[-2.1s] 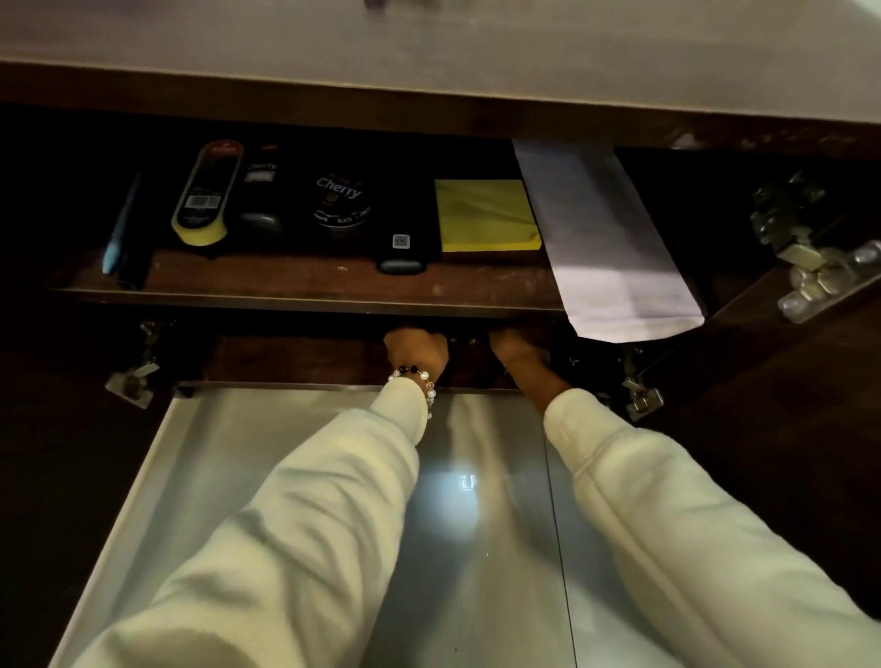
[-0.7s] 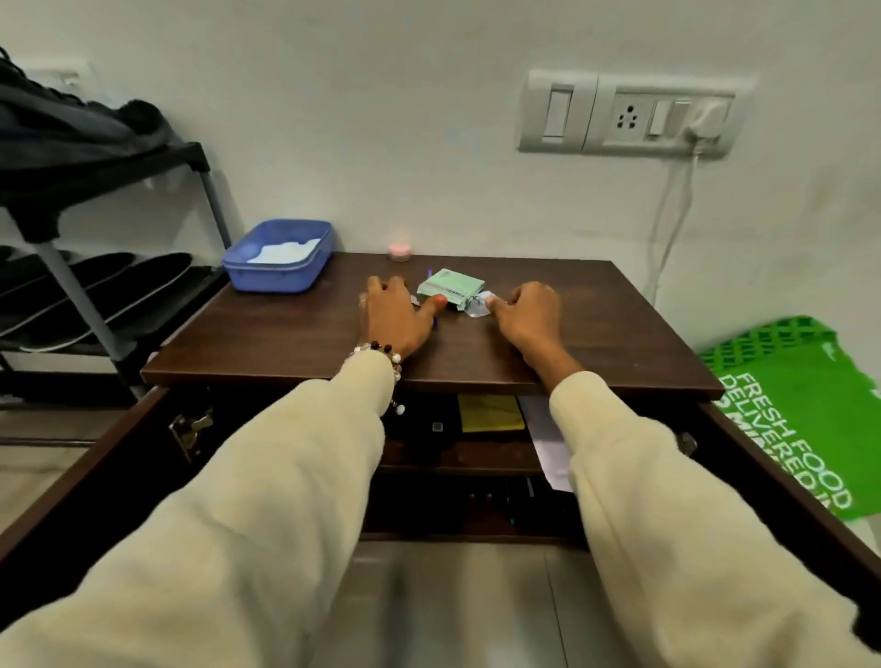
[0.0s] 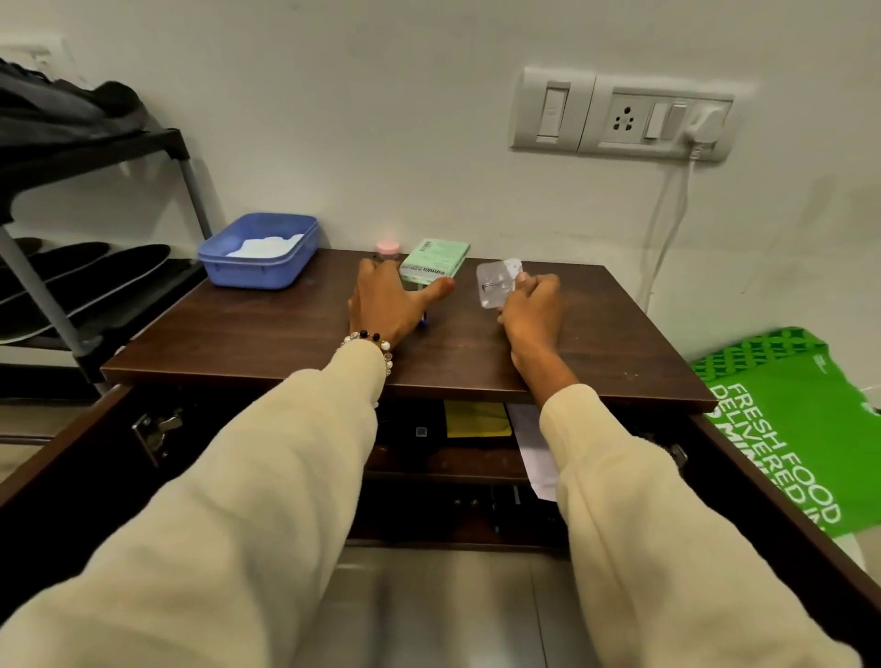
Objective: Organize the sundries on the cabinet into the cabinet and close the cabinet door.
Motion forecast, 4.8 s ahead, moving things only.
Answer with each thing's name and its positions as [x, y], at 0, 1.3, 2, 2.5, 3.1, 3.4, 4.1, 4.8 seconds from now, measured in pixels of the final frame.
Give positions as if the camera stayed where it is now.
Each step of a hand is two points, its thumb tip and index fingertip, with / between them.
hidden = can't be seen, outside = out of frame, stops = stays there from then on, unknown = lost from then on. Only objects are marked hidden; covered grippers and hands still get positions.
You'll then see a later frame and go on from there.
light green medicine box: [434, 260] [375, 528] [388, 492] [380, 495] stops
silver blister pack: [497, 282] [448, 539] [439, 502] [435, 498] [430, 493] stops
blue-capped pen: [423, 318] [423, 318] [423, 318] [423, 318] [423, 318] [417, 288] [455, 246] [364, 508]
left hand: [452, 276]/[410, 267] [392, 553]/[343, 560] [403, 515]/[358, 503] [379, 490]/[377, 497] [345, 310]/[342, 300] [379, 301]/[385, 270] [391, 291]/[378, 293] [292, 508]/[288, 528]
right hand: [527, 270]/[523, 282] [460, 552]/[461, 541] [434, 512]/[436, 500] [443, 506]/[429, 501] [437, 319]/[436, 329] [397, 300]/[426, 315] [462, 283]/[454, 287] [367, 545]/[347, 552]

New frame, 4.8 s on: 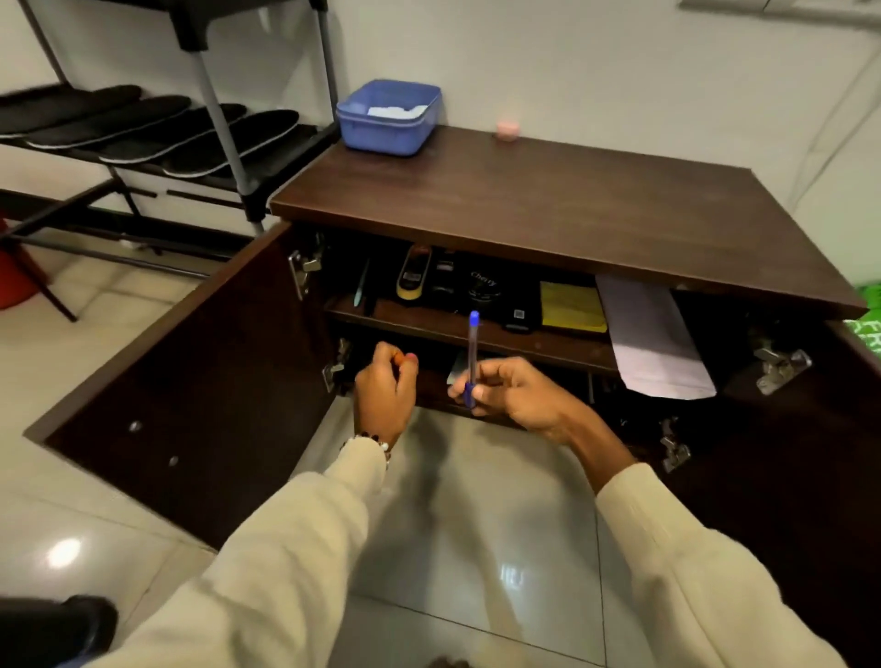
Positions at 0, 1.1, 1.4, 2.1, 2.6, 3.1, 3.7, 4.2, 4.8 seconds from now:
blue-capped pen: [472, 359] [422, 374] stops
small pink-lidded jar: [508, 131] [508, 131] [508, 131] [508, 131] [508, 131] [502, 133] [443, 238] [404, 380] [378, 357]
left hand: [408, 352]/[403, 369] [407, 367]/[408, 362] [386, 374]/[399, 360] [425, 139]/[424, 165] [408, 164]/[414, 177] [414, 154]/[412, 171] [397, 249]/[400, 253] [349, 389]/[356, 376] [345, 395]/[353, 384]
right hand: [472, 390]/[455, 392] [440, 388]/[437, 384] [453, 394]/[447, 386] [507, 192]/[496, 186] [490, 157]/[517, 127] [490, 135]/[501, 121] [444, 258]/[423, 223] [397, 389]/[395, 368] [392, 359]/[391, 352]

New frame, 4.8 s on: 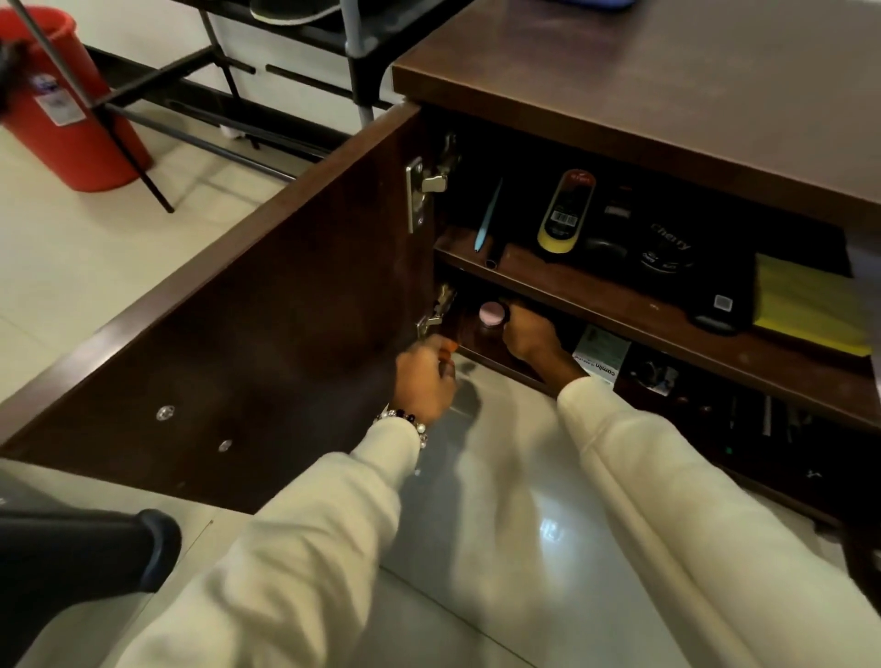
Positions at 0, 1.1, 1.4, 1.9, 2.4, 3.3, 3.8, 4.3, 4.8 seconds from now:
brown cabinet door with metal handle: [255, 337] [299, 411] [428, 432] [551, 387] [557, 319] [537, 294] stops
brown cabinet door without handle: outside outside outside outside outside outside outside [842, 467] [872, 438]
left hand: [441, 362]/[451, 348] [292, 191]/[285, 174] [445, 263]/[438, 215] [586, 203]/[564, 206] [589, 248]/[633, 170] outside outside outside [821, 318]/outside
right hand: [502, 323]/[500, 311] [303, 345]/[331, 332] [386, 442]/[475, 429] [734, 361]/[765, 324] [838, 330]/[826, 219] outside outside outside outside

